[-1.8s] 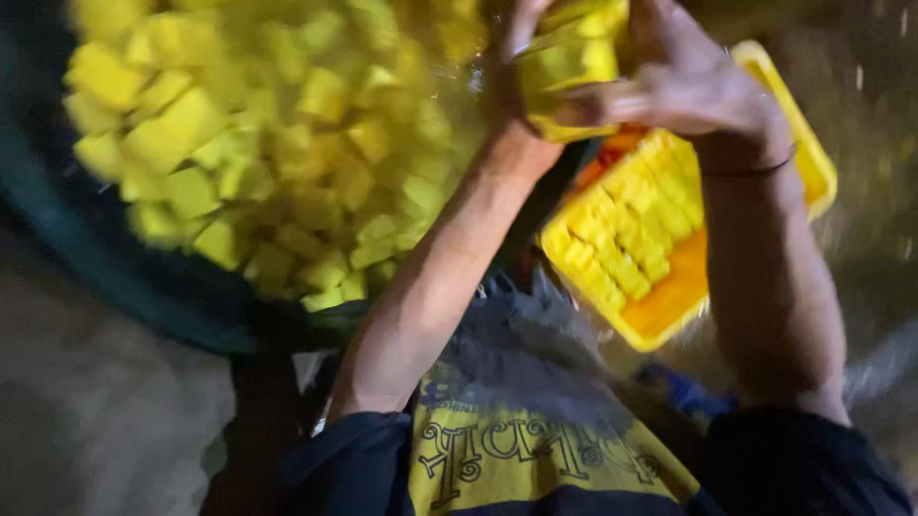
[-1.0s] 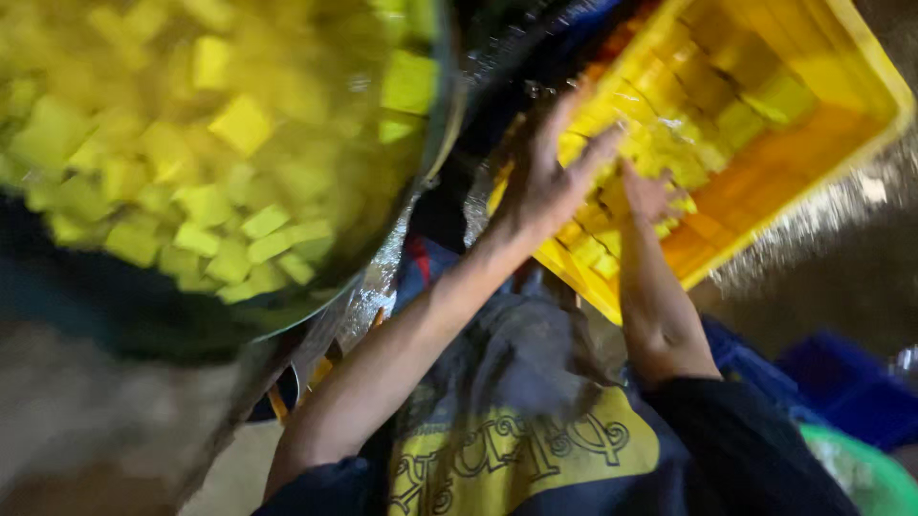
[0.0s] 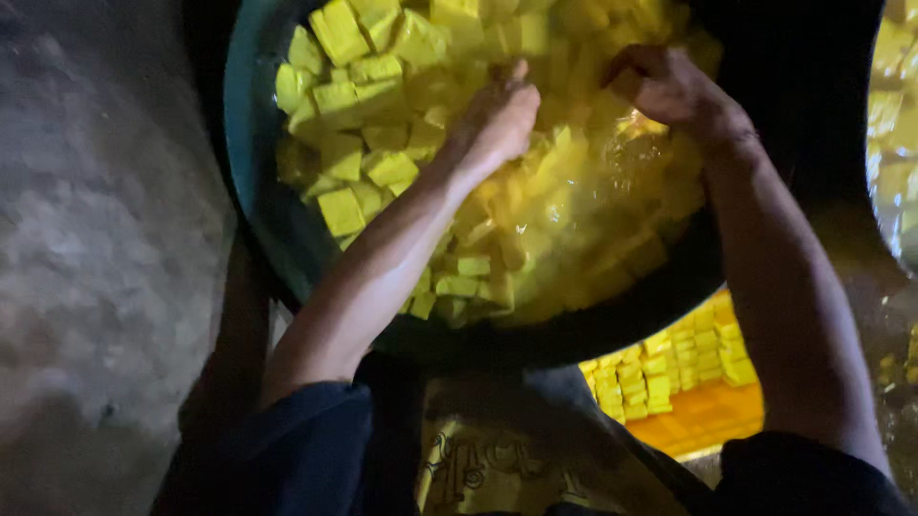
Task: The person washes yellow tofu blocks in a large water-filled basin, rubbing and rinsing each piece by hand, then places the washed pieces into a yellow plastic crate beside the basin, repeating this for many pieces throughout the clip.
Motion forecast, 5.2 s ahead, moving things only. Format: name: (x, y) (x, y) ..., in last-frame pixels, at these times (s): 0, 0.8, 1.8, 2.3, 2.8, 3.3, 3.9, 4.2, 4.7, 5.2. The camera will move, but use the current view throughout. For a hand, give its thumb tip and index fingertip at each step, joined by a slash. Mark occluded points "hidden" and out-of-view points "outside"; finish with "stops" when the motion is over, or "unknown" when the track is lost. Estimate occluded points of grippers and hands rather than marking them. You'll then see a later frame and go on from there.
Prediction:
stack of yellow tofu blocks: hidden (508, 97) (472, 132) (479, 115) (460, 103) (398, 111) (410, 95) (427, 95) (520, 114) (754, 302)
left hand: (530, 95)/(534, 74) (486, 65)/(501, 56) (442, 108)/(468, 91) (441, 95)/(469, 75) (415, 87)/(442, 61) (350, 104)/(375, 70) (358, 91)/(383, 63) (374, 92)/(402, 69) (489, 92)/(514, 71) (738, 248)/(754, 254)
right hand: (606, 85)/(598, 79) (571, 87)/(563, 81) outside outside outside outside (492, 92)/(514, 90) (496, 113)/(503, 86) (606, 104)/(596, 96) (786, 350)/(812, 261)

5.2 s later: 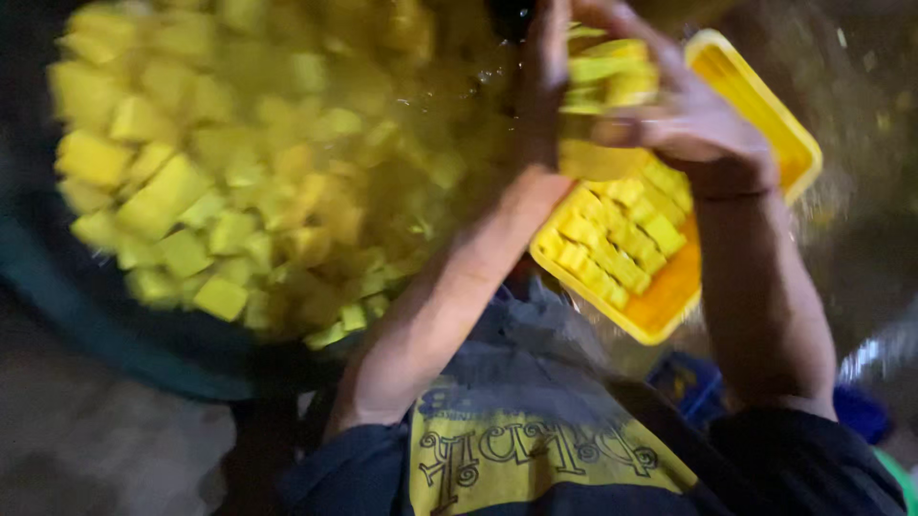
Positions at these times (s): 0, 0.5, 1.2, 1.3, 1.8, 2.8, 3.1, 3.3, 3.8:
stack of yellow tofu blocks: (605, 97) (698, 189) hidden hidden hidden hidden hidden hidden hidden
stack of yellow tofu blocks: hidden hidden hidden hidden (363, 103) (326, 72) (306, 95) (230, 91) (213, 123)
left hand: (568, 55)/(600, 44) (600, 171)/(570, 166) (420, 234)/(421, 192) (416, 219)/(421, 213) (381, 107)/(358, 83) (293, 59)/(305, 35) (262, 101)/(268, 62) (189, 116)/(188, 70) (169, 156)/(166, 110)
right hand: (621, 132)/(602, 18) (697, 166)/(682, 176) (613, 100)/(620, 64) (471, 113)/(471, 89) (420, 52)/(409, 21) (309, 66)/(313, 35) (306, 50)/(291, 20) (360, 27)/outside (245, 64)/(227, 7)

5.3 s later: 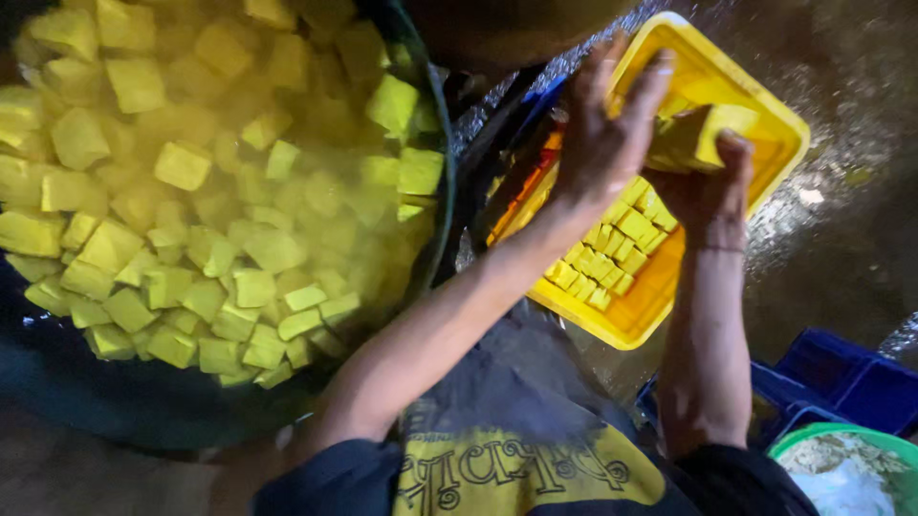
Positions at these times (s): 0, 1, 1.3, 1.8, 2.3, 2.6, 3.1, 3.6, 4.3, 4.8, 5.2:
stack of yellow tofu blocks: hidden hidden hidden hidden (256, 114) (240, 101) (215, 111) (265, 136) (205, 122) (398, 72) (744, 147)
left hand: (664, 64)/(619, 36) (447, 160)/(452, 173) (402, 172)/(377, 142) (319, 164)/(301, 140) (216, 119)/(240, 86) (202, 87)/(205, 60) (181, 136)/(184, 97) (215, 162)/(222, 124) (176, 117)/(167, 82) (362, 0)/outside (735, 67)/(680, 43)
right hand: (726, 133)/(683, 108) (407, 101)/(397, 55) (405, 48)/(388, 21) (185, 64)/(139, 28) (234, 68)/(230, 53) (213, 110)/(214, 95) (150, 23)/outside (150, 84)/(169, 66) (184, 133)/(173, 112) (406, 160)/(366, 3) (785, 136)/(745, 110)

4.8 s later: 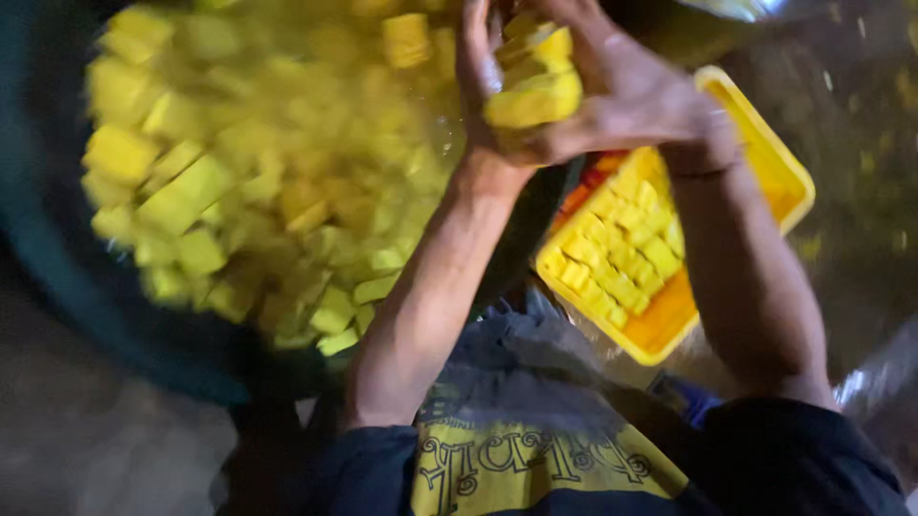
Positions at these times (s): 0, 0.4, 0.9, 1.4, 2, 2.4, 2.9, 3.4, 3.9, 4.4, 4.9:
stack of yellow tofu blocks: (532, 83) (755, 203) (659, 219) hidden hidden hidden hidden hidden hidden hidden hidden
stack of yellow tofu blocks: hidden hidden hidden hidden hidden hidden (333, 65) (300, 90) (169, 116) (202, 119) (335, 97)
left hand: (507, 23)/outside (773, 132)/(720, 111) (660, 223)/(629, 179) (412, 172)/(411, 159) (401, 129)/(379, 89) (323, 109)/(317, 80) (309, 58)/(304, 35) (252, 89)/(258, 54) (115, 148)/(118, 102) (159, 156)/(161, 108) (299, 75)/(315, 43)
right hand: (554, 147)/(538, 23) (789, 198)/(755, 175) (635, 201)/(676, 207) (500, 140)/(507, 117) (402, 87)/(403, 68) (326, 61)/(318, 31) (334, 54)/(326, 34) (308, 72)/(300, 53) (319, 117)/(337, 104) (272, 114)/(260, 94) (307, 121)/(290, 46)

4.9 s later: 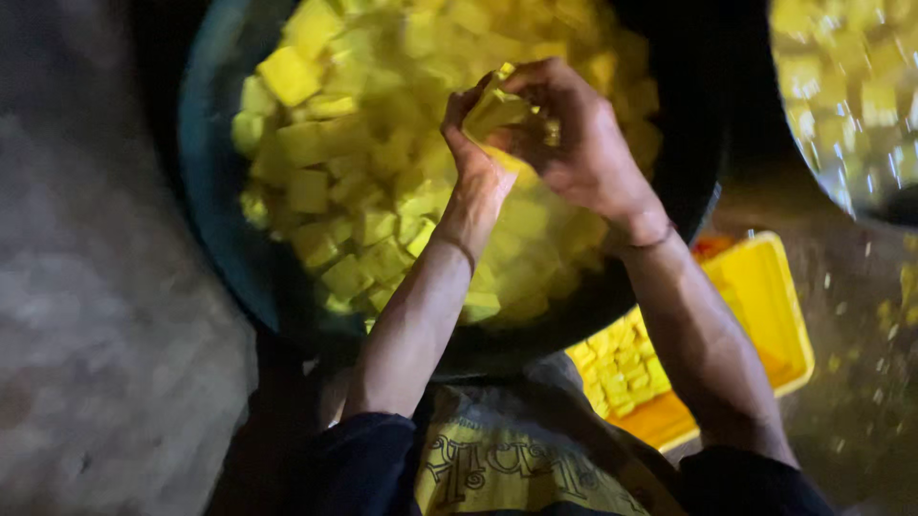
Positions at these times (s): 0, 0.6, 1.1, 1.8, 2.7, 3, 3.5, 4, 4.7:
stack of yellow tofu blocks: (505, 120) (783, 340) (658, 311) hidden hidden hidden hidden hidden hidden
stack of yellow tofu blocks: hidden hidden hidden hidden (527, 169) (480, 125) (495, 113) (500, 121) (438, 118)
left hand: (465, 85)/(496, 67) (838, 282)/(796, 241) (700, 190)/(666, 145) (521, 220)/(527, 210) (523, 167)/(525, 134) (460, 99)/(474, 92) (464, 86)/(471, 75) (467, 100)/(491, 89) (408, 96)/(418, 76)
right hand: (496, 134)/(522, 72) (802, 351)/(782, 319) (639, 280)/(652, 285) (585, 193)/(578, 167) (495, 82)/(498, 72) (552, 87)/(537, 73) (516, 101)/(512, 82) (611, 158)/(624, 108) (536, 139)/(535, 98)

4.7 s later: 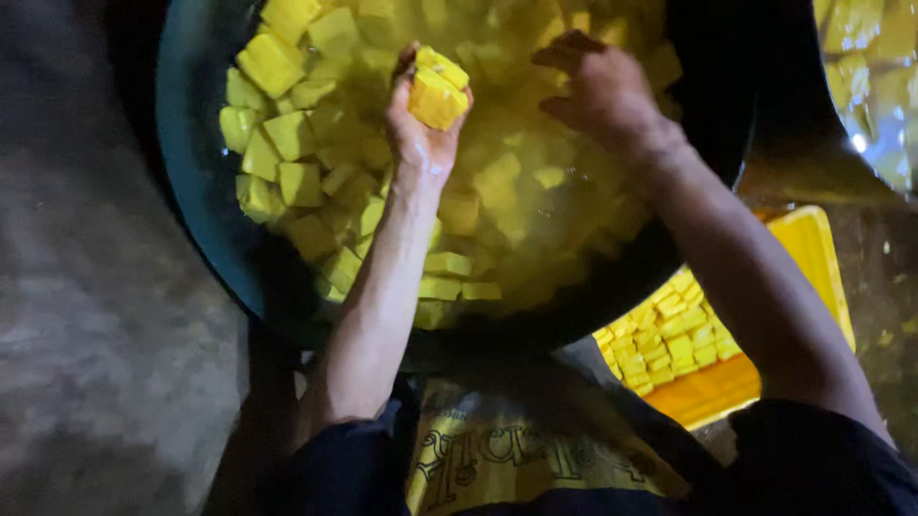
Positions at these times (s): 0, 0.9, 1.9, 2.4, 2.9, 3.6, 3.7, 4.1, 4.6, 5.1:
stack of yellow tofu blocks: (438, 89) (466, 75) (384, 76) (511, 84) (820, 351) (733, 249) (694, 269) hidden hidden hidden
left hand: (404, 68)/(413, 45) (447, 60)/(462, 29) (335, 77)/(347, 40) (473, 51)/(493, 22) (823, 260)/(776, 190) (690, 325)/(691, 301) (692, 335)/(690, 307) (602, 283)/(610, 257) (521, 109)/(529, 60) (523, 36)/(491, 16)
right hand: (543, 106)/(539, 60) (459, 66)/(453, 10) (475, 73)/(441, 29) (497, 112)/(520, 29) (830, 388)/(803, 297) (724, 228)/(749, 250) (681, 229)/(711, 249) (747, 238)/(772, 226) (541, 167)/(533, 127) (547, 40)/(531, 21)

